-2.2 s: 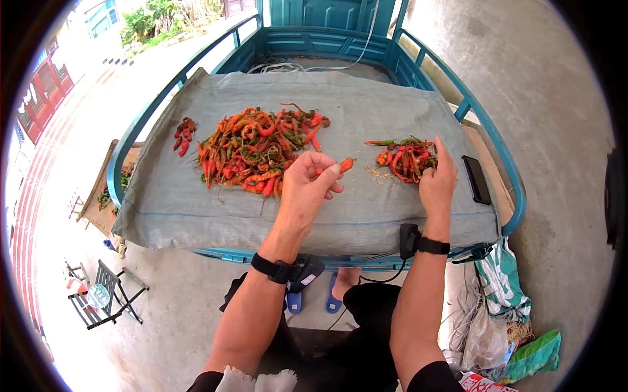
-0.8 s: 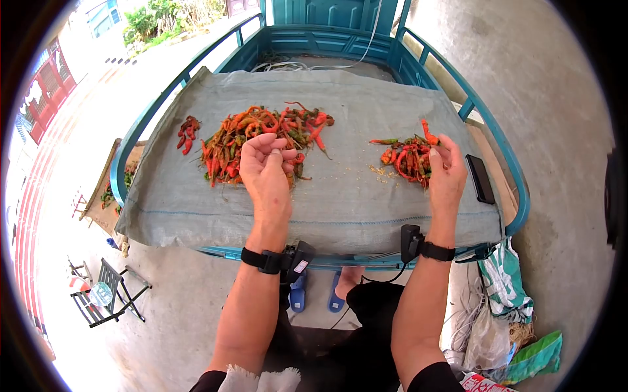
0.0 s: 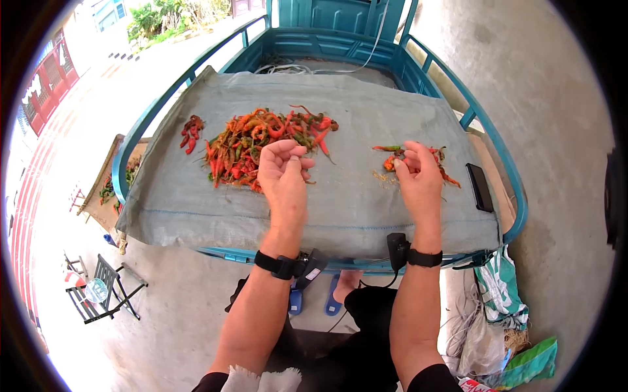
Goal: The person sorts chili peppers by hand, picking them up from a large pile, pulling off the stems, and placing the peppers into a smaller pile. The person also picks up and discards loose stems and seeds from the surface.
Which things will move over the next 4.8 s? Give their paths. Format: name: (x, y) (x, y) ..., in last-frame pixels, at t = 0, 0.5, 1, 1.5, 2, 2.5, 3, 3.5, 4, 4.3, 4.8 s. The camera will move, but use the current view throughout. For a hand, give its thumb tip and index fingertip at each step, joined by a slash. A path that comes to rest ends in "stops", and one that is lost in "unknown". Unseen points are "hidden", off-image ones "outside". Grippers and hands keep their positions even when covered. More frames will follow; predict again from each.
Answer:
bunch of red and green chili peppers: (325, 125) (325, 125) (325, 125) (315, 122) (322, 132) (331, 125) (334, 115) (325, 132) (356, 146) (363, 146) (331, 161)
left hand: (295, 155)/(293, 144) (299, 158)/(296, 145) (327, 183)/(331, 178) (330, 187)/(332, 184) (336, 185)/(336, 184) (315, 176)/(313, 167) (306, 151)/(308, 156) (301, 141)/(318, 152) (303, 153)/(309, 152) (301, 141)/(308, 143) (322, 143)/(325, 148)
right hand: (398, 162)/(409, 144) (329, 116)/(342, 112) (312, 108)/(323, 108) (302, 118)/(314, 117) (314, 136)/(315, 127) (324, 126)/(329, 119) (325, 111)/(331, 105) (315, 130)/(322, 122) (357, 143)/(360, 141) (364, 139)/(365, 137) (322, 168)/(328, 143)

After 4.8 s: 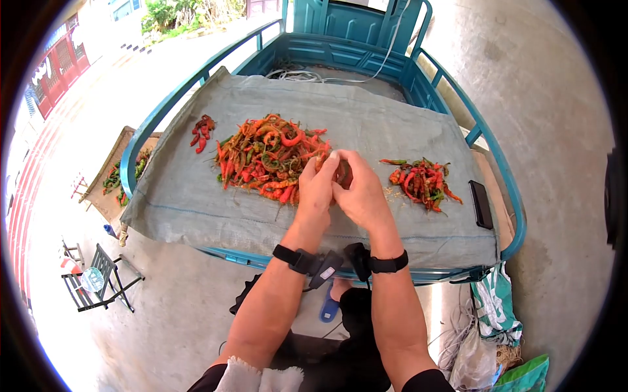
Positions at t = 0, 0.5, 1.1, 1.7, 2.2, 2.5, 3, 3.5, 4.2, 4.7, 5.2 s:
bunch of red and green chili peppers: (341, 171) (327, 171) (325, 174) (321, 173) (330, 176) (328, 176) (326, 175) (337, 177) (331, 176) (336, 180) (340, 179)
short plump red chili pepper: hidden (342, 178) (347, 176) (396, 170) (384, 151) stops
shriveled dark green chili pepper: hidden (331, 168) (334, 180) (332, 178) (341, 181) (341, 178) (378, 178) (435, 170) hidden hidden hidden
thin curved orange chili pepper: hidden hidden hidden hidden hidden hidden hidden (350, 170) (398, 153) (417, 175) hidden
left hand: (333, 154)/(335, 159) (322, 158)/(327, 155) (330, 159)/(328, 157) (328, 162)/(327, 163) (336, 166)/(336, 162) (333, 167)/(333, 162) (334, 165)/(335, 164) (348, 174)/(351, 170) (345, 171)/(343, 170) (337, 176)/(344, 167) (346, 176)/(346, 170)
right hand: (331, 178)/(339, 154) (334, 187)/(340, 154) (346, 182)/(349, 162) (391, 174)/(399, 163) (427, 167)/(434, 154) (341, 178)/(351, 170) (379, 172)/(384, 167) (433, 168)/(446, 161) (396, 165)/(397, 170) (440, 168)/(449, 166) (434, 169)/(438, 159)

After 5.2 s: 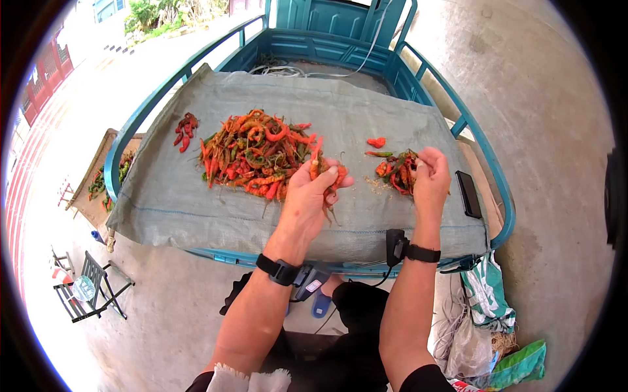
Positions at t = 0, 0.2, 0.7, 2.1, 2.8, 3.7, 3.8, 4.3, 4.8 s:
bunch of red and green chili peppers: (327, 172) (331, 174) (324, 172) (343, 179) (330, 173) (337, 186) (340, 190) hidden hidden
small orange-red chili pepper: (339, 175) (348, 178) (373, 161) hidden hidden hidden hidden hidden hidden
wrinkled dark red chili pepper: hidden hidden hidden (362, 175) (411, 163) hidden hidden hidden hidden
long bright red chili pepper: hidden hidden hidden hidden hidden (341, 184) (347, 175) (377, 168) (384, 171)
left hand: (333, 170)/(333, 164) (342, 169)/(341, 166) (340, 170)/(337, 171) (350, 170)/(357, 176) (336, 168)/(344, 173) (340, 171)/(355, 169) (343, 173)/(358, 173) (352, 177)/(362, 181) (337, 171)/(350, 176)
right hand: (421, 160)/(425, 151) (372, 165)/(370, 164) (387, 153)/(386, 154) (382, 160)/(378, 157) (428, 156)/(427, 157) (383, 160)/(379, 160) (364, 164)/(360, 164) (395, 152)/(390, 153) (404, 158)/(400, 160)

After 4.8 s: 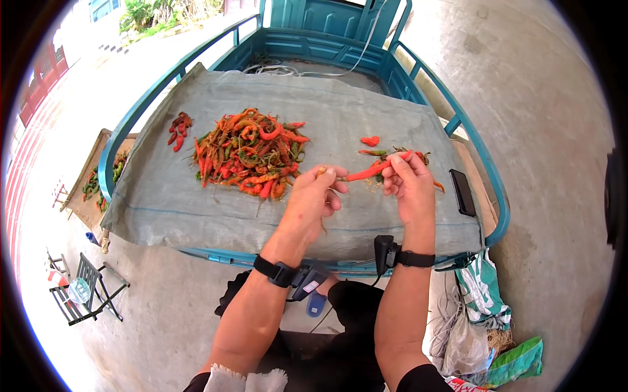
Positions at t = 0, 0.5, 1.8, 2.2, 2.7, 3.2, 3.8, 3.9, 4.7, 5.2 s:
long bright red chili pepper: (378, 169) (429, 165) hidden hidden hidden hidden hidden hidden hidden hidden
tapered orange chili pepper: (333, 201) (334, 199) (349, 167) (383, 151) (406, 161) hidden hidden hidden hidden hidden
left hand: (332, 169)/(344, 174) (326, 161)/(336, 178) (342, 175)/(338, 170) (314, 156)/(313, 155) (297, 166)/(302, 149) (293, 160)/(298, 148) (292, 164)/(296, 150) (292, 163)/(296, 150) (277, 159)/(274, 148) (280, 161)/(278, 150)
right hand: (398, 156)/(394, 158) (442, 158)/(440, 161) (369, 163)/(367, 161) (406, 150)/(402, 148) (424, 164)/(433, 155) (346, 175)/(337, 161) (333, 193)/(336, 189) (338, 190)/(344, 188) (329, 186)/(322, 176) (312, 191)/(306, 183)

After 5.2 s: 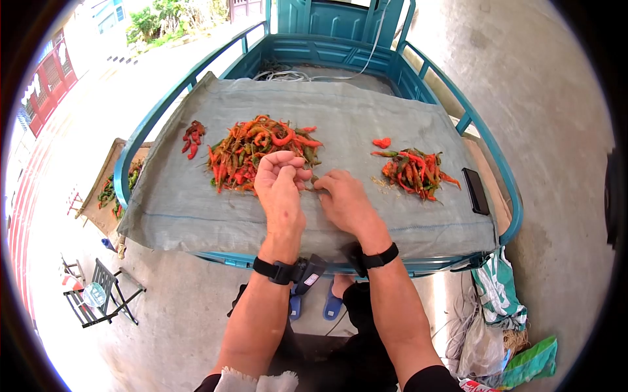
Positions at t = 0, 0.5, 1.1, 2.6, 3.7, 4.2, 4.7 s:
small green chili pepper: (315, 180) (398, 179) hidden hidden hidden hidden hidden
bunch of orange and red chili peppers: hidden hidden (292, 188) (319, 187) (315, 170) stops
slender orange-yellow chili pepper: hidden hidden hidden hidden (319, 154) (345, 151) (389, 149)
left hand: (292, 166)/(290, 155) (284, 166)/(280, 152) (261, 164)/(255, 149) (315, 195)/(320, 180) (302, 157)/(298, 147) (298, 158)/(292, 150) (295, 156)/(291, 148)
right hand: (325, 194)/(319, 186) (393, 176)/(397, 173) (303, 197)/(314, 175) (335, 191)/(328, 181) (339, 166)/(338, 151) (356, 156)/(357, 154) (388, 160)/(392, 146)

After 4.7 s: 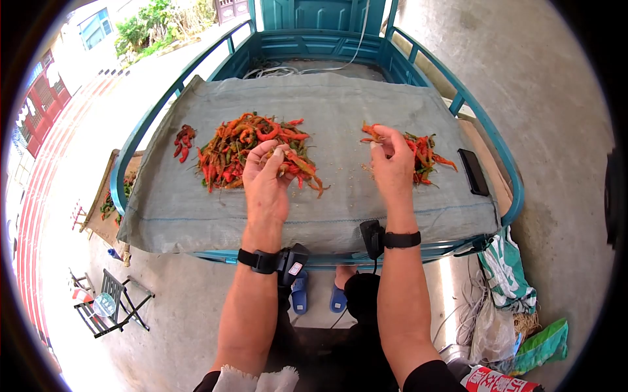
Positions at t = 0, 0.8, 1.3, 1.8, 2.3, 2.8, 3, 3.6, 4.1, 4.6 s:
bunch of orange and red chili peppers: (296, 166) (298, 165) (298, 168) (303, 169) (294, 167) (292, 165) (294, 161) (313, 157) (315, 160) (307, 161)
slender orange chili pepper: (309, 172) (309, 164) (338, 139) (399, 143) hidden hidden hidden hidden hidden hidden
stubby wrinkled red chili pepper: hidden hidden (306, 171) (312, 172) (324, 215) (343, 195) (369, 166) (392, 148) hidden hidden
left hand: (277, 149)/(272, 142) (283, 149)/(277, 144) (285, 152)/(283, 147) (284, 152)/(283, 145) (274, 149)/(270, 143) (274, 148)/(271, 141) (278, 149)/(276, 141) (299, 156)/(297, 143) stops
right hand: (374, 144)/(377, 131) (313, 174)/(320, 164) (343, 147)/(343, 149) (409, 140)/(417, 131) (328, 200)/(333, 188) (341, 191)/(345, 188) (367, 161)/(372, 156) (394, 143)/(398, 134) (333, 160)/(333, 161) (325, 162)/(327, 156)

